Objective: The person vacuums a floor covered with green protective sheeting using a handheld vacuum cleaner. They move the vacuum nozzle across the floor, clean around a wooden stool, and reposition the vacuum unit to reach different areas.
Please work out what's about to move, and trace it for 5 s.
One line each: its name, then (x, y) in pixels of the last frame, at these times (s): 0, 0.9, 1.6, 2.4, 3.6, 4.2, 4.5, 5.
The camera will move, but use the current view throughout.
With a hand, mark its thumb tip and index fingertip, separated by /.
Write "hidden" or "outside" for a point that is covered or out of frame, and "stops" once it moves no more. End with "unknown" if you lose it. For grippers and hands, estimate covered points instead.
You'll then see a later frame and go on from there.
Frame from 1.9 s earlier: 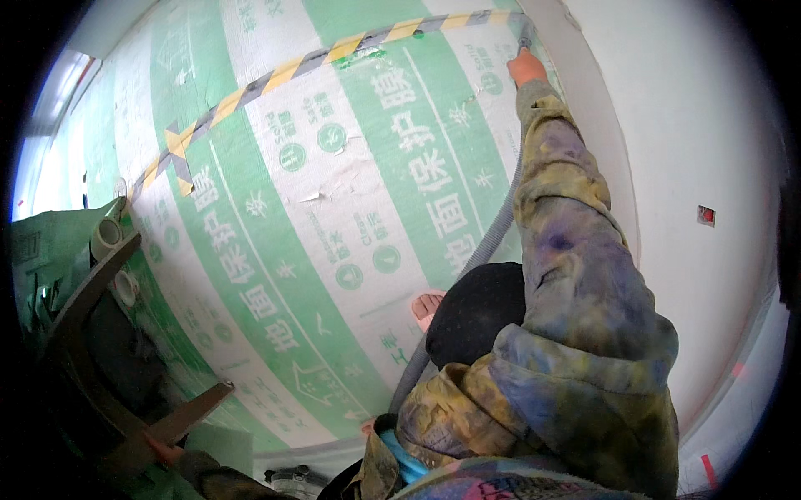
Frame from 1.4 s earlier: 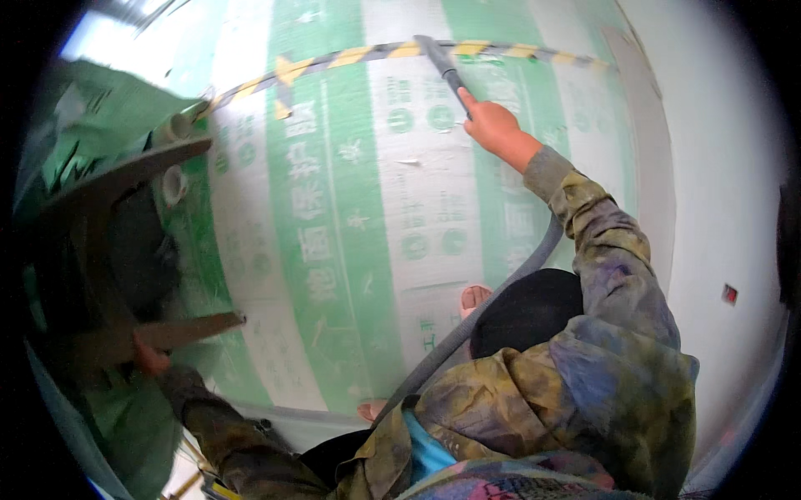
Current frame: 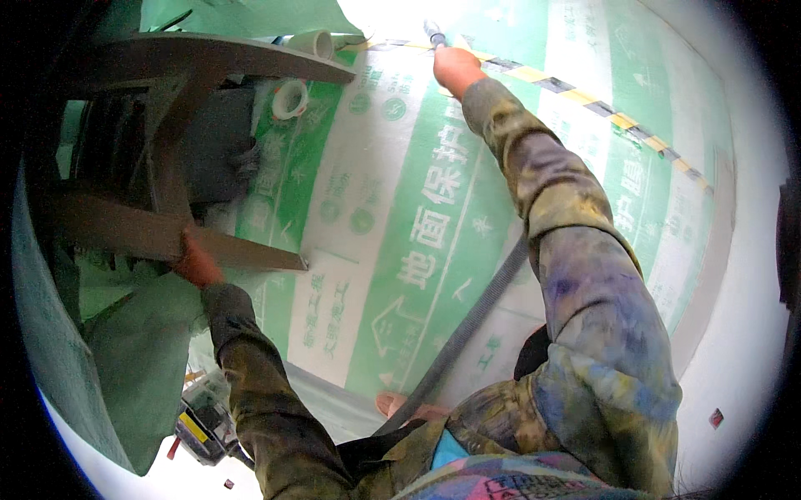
gray vacuum hose with nozzle: (438, 40) (515, 44) (416, 123) (318, 289) (273, 288) (296, 292) (270, 260) (292, 278)
left hand: (186, 227)/(178, 236) (182, 227)/(177, 235) (280, 280)/(233, 261) (384, 480)/(379, 451) outside/(336, 475) outside/(338, 480) outside/(345, 482) outside/(361, 486)
right hand: (442, 54)/(447, 55) (519, 62)/(520, 66) (443, 150)/(424, 125) (356, 296)/(332, 289) (302, 299)/(284, 284) (329, 312)/(313, 291) (292, 277)/(277, 256) (319, 297)/(302, 274)

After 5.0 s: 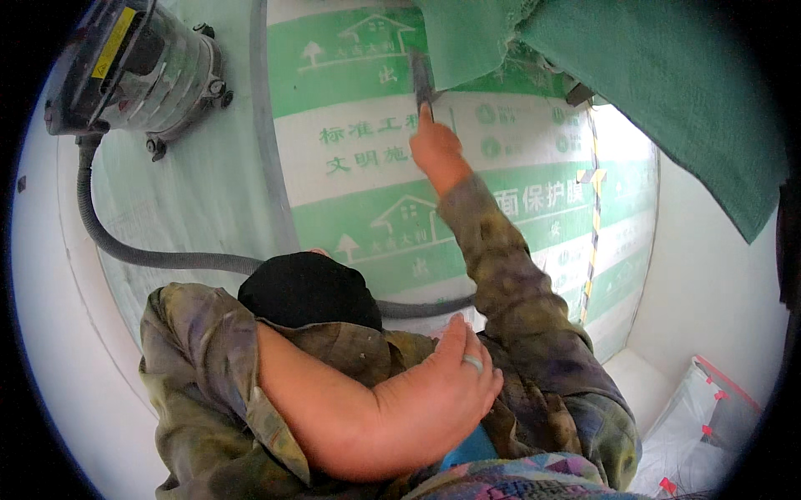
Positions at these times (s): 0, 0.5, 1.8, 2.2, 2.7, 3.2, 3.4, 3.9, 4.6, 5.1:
gray vacuum hose with nozzle: (424, 96) (480, 167) (420, 97) (403, 121) (390, 154) (447, 227) (481, 222) (466, 249) (551, 421) hidden
left hand: (458, 408)/(491, 364) (452, 408)/(481, 364) (432, 408)/(458, 360) (396, 403)/(430, 353) (415, 401)/(449, 357) (467, 333)/(482, 302) (466, 315)/(473, 297) (451, 333)/(456, 304) outside/(541, 491) unknown
right hand: (422, 135)/(429, 106) (501, 225)/(494, 193) (412, 135)/(430, 107) (389, 164)/(415, 132) (413, 217)/(408, 171) (481, 278)/(472, 234) (503, 272)/(502, 226) (491, 301)/(497, 249) outside/(515, 477) unknown

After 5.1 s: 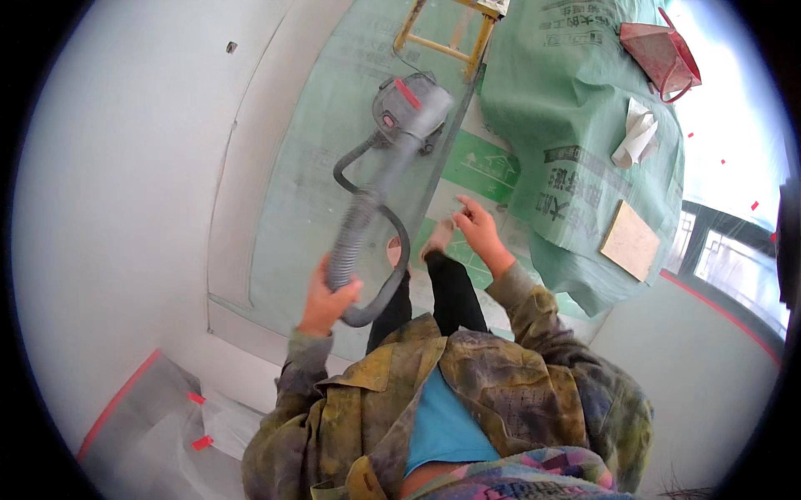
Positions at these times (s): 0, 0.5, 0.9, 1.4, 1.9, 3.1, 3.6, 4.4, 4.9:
gray vacuum hose with nozzle: (354, 231) (97, 183) hidden hidden hidden hidden hidden hidden hidden
canister vacuum cleaner with red handle: (408, 112) (408, 112) (413, 118) (389, 93) (361, 50) outside outside hidden hidden
left hand: (357, 284)/(349, 266) (133, 267)/(122, 243) (65, 212)/(62, 207) unknown
right hand: (454, 215)/(457, 198) (413, 117)/(427, 101) (410, 112)/(418, 113) (402, 76)/(407, 81) (355, 18)/(358, 24) outside unknown

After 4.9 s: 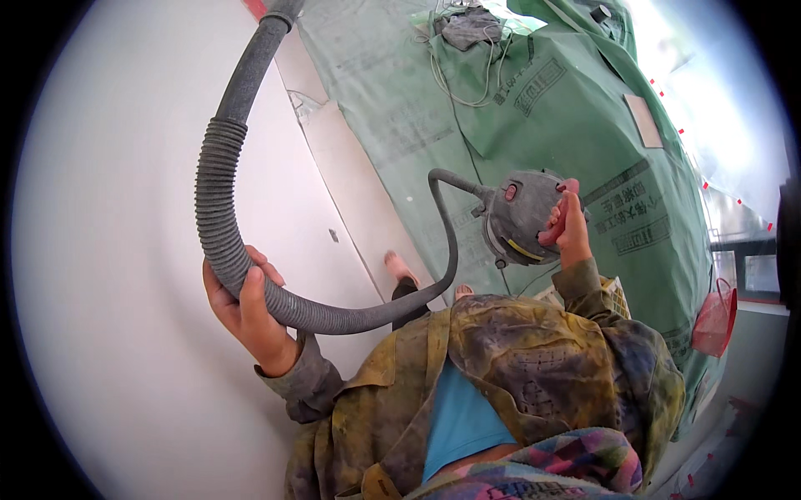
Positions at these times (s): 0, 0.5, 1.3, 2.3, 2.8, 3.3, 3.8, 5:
gray vacuum hose with nozzle: (218, 162) (247, 5) outside outside outside outside outside outside
canister vacuum cleaner with red handle: (526, 220) (490, 189) (449, 83) (403, 16) outside outside outside outside
left hand: (251, 269)/(234, 242) (240, 39)/(243, 38) outside outside outside outside outside outside
right hand: (567, 190)/(563, 203) (529, 134)/(523, 145) (454, 32)/(450, 40) outside outside outside outside outside

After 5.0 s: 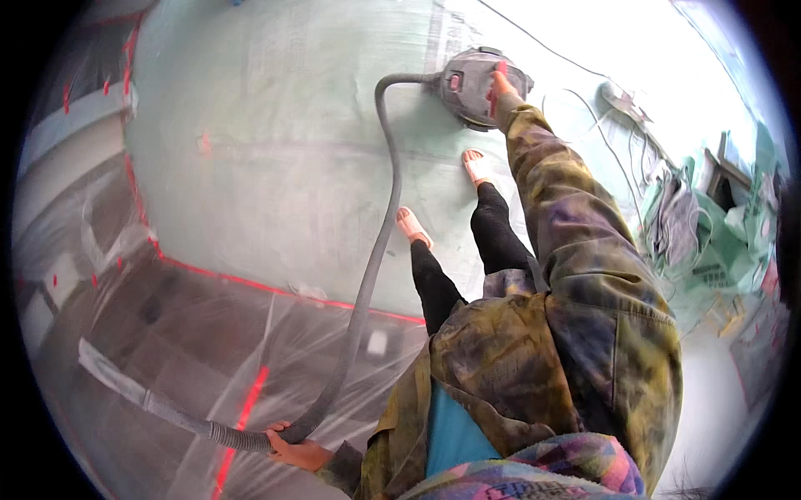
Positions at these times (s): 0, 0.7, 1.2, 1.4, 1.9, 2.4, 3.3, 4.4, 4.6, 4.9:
gray vacuum hose with nozzle: (223, 434) (411, 302) (603, 444) (597, 447) (605, 441) (615, 444) (651, 398) (646, 319) (648, 318) (643, 325)
left hand: (269, 431)/(274, 429) (328, 391)/(340, 327) (567, 456)/(596, 439) (571, 455)/(595, 443) (589, 421)/(602, 414) (624, 381)/(622, 373) (639, 389)/(638, 379) (624, 327)/(624, 321) (625, 322)/(626, 315) (627, 306)/(632, 299)
right hand: (490, 75)/(490, 87) (535, 306)/(547, 295) (571, 429)/(579, 415) (580, 452)/(587, 436) (612, 451)/(612, 445) (626, 455)/(626, 451) (652, 395)/(651, 393) (641, 318)/(644, 314) (643, 319)/(646, 315) (641, 327)/(644, 324)

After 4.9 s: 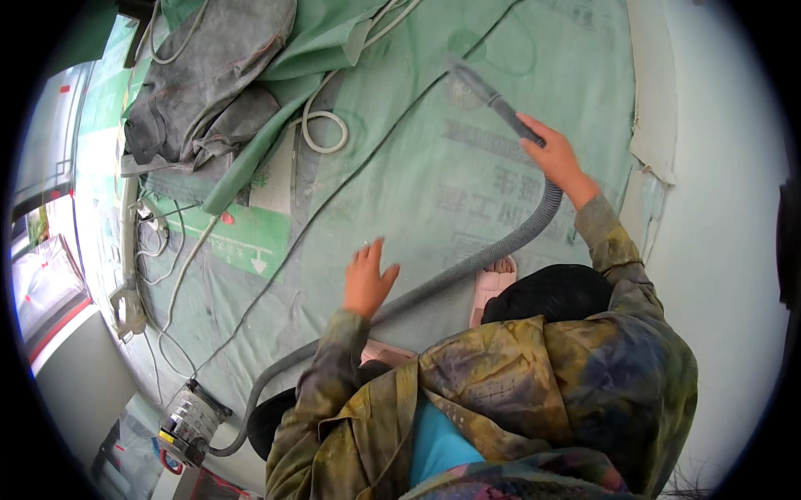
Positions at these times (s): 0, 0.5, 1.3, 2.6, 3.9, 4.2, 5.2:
gray vacuum hose with nozzle: (519, 125) (527, 61) (516, 30) (427, 86) (453, 103) (433, 210) (365, 211)
black power cord: (350, 177) (350, 177) (350, 177) (350, 177) (383, 209) (397, 219) (417, 229)
right hand: (520, 138)/(516, 113) (529, 72)/(521, 56) (517, 39)/(512, 25) (438, 92)/(427, 74) (472, 122)/(444, 103) (477, 214)/(446, 198) (384, 205)/(362, 200)

